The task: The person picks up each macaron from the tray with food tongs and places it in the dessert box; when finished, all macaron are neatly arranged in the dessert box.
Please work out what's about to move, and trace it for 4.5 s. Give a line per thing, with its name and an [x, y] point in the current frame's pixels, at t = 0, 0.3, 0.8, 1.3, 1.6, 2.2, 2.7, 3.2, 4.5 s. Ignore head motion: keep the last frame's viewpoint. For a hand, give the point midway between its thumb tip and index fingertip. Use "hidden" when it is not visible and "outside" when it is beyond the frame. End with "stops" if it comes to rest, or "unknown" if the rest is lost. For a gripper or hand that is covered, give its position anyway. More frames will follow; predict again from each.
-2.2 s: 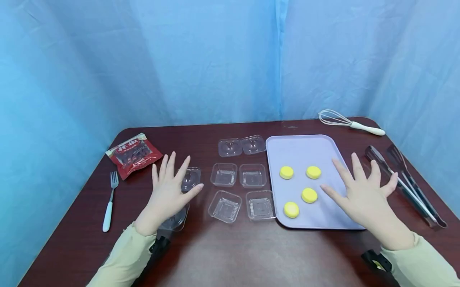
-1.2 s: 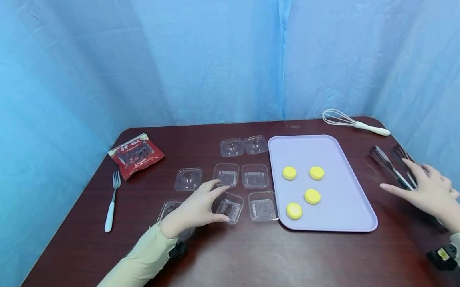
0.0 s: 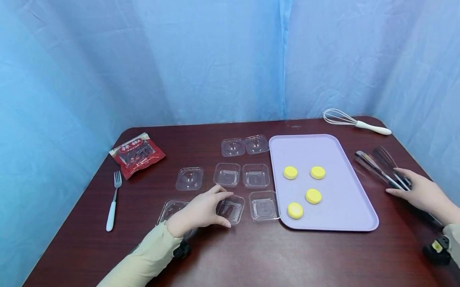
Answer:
metal food tongs: [399, 181] [399, 181] [395, 177] [383, 174] [374, 171] [361, 176] [358, 179] [359, 179] [350, 176]
yellow macaron: [318, 172] [318, 172] [318, 172] [318, 172] [318, 172] [318, 172] [318, 172] [318, 171] [302, 168]
right hand: [393, 177] [392, 178] [389, 173] [375, 173] [364, 171] [352, 177] [347, 179] [348, 177] [337, 174]

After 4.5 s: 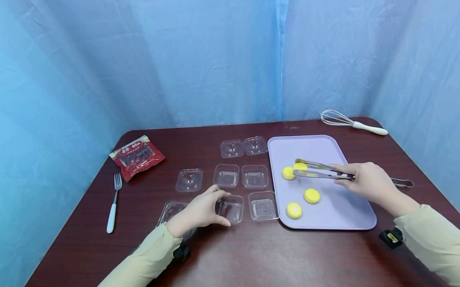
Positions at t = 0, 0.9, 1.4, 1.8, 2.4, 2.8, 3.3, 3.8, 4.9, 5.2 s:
metal food tongs: [345, 174] [293, 186] [276, 197] [273, 198] [273, 198] [282, 193] [320, 183] [351, 190] [362, 199] [362, 198]
yellow macaron: [300, 168] [250, 189] [235, 204] [233, 205] stops
left hand: [235, 209] [235, 209] [235, 209] [235, 209] [235, 209] [235, 209] [235, 209] [235, 209] [236, 203] [246, 199]
right hand: [335, 174] [285, 186] [268, 196] [265, 198] [265, 197] [274, 193] [310, 184] [341, 191] [352, 198] [351, 199]

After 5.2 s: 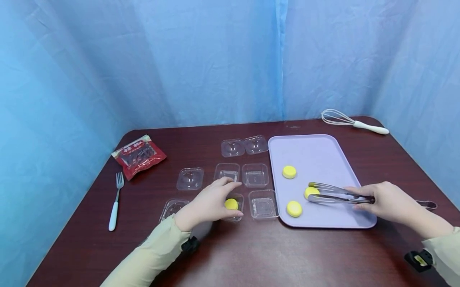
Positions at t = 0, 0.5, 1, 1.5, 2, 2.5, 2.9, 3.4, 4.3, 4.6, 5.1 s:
metal food tongs: [362, 197] [363, 198] [363, 198] [363, 194] [350, 188] [327, 192] [312, 198] [306, 199] [312, 196] [321, 191] [343, 193]
yellow macaron: [312, 194] [312, 193] [311, 193] [310, 189] [296, 183] [275, 192] [265, 201] [261, 203] stops
left hand: [246, 197] [263, 202] [263, 203] stops
right hand: [352, 197] [351, 198] [351, 198] [351, 193] [337, 187] [315, 193] [302, 197] [296, 199] [301, 197] [310, 192] [331, 194]

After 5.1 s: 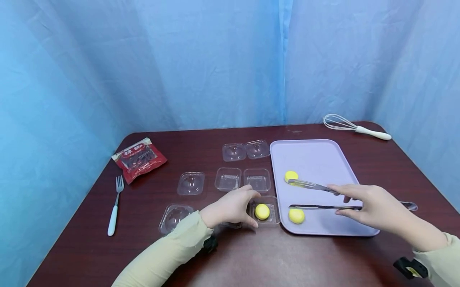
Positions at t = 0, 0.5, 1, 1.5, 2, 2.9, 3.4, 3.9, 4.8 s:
metal food tongs: [346, 199] [352, 211] [348, 211] [346, 211] [345, 211] [345, 210] [344, 210] [343, 206] [309, 177]
yellow macaron: [297, 215] [297, 215] [297, 215] [296, 211] [296, 211] [296, 211] [295, 211] [294, 207] [262, 174]
left hand: [262, 210] [262, 210] [262, 210] [262, 204] [244, 182] [236, 178] stops
right hand: [334, 200] [340, 211] [334, 212] [335, 210] [334, 210] [333, 210] [334, 210] [331, 206] [298, 177]

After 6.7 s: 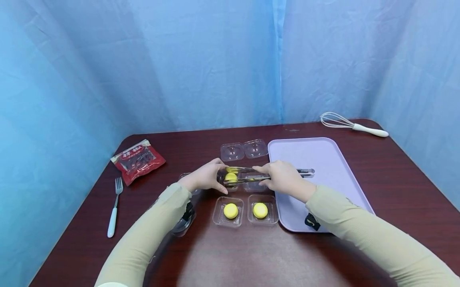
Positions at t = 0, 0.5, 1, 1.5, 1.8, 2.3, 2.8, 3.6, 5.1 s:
metal food tongs: [267, 174] [272, 171] [301, 167] [333, 166] [337, 173] [334, 177] [333, 179] [333, 180] [329, 176]
left hand: [232, 179] [233, 179] [233, 179] [233, 179] [233, 179] [233, 178] [234, 177] [250, 172] [257, 179]
right hand: [259, 175] [265, 172] [291, 166] [320, 166] [325, 172] [323, 178] [323, 179] [322, 180] [320, 175]

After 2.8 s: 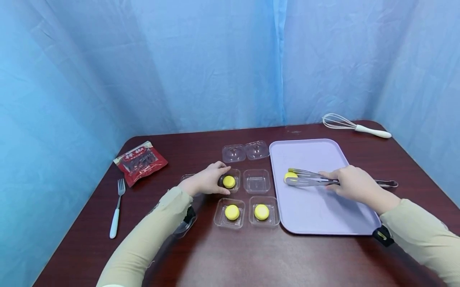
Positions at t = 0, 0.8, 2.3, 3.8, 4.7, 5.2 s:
metal food tongs: [335, 180] [335, 181] [331, 177] [298, 174] [300, 173] [308, 165]
yellow macaron: [291, 178] [291, 178] [287, 174] [258, 176] [258, 183] [258, 183]
left hand: [235, 179] [251, 174] [258, 180] stops
right hand: [325, 180] [324, 181] [322, 177] [288, 174] [290, 174] [301, 165]

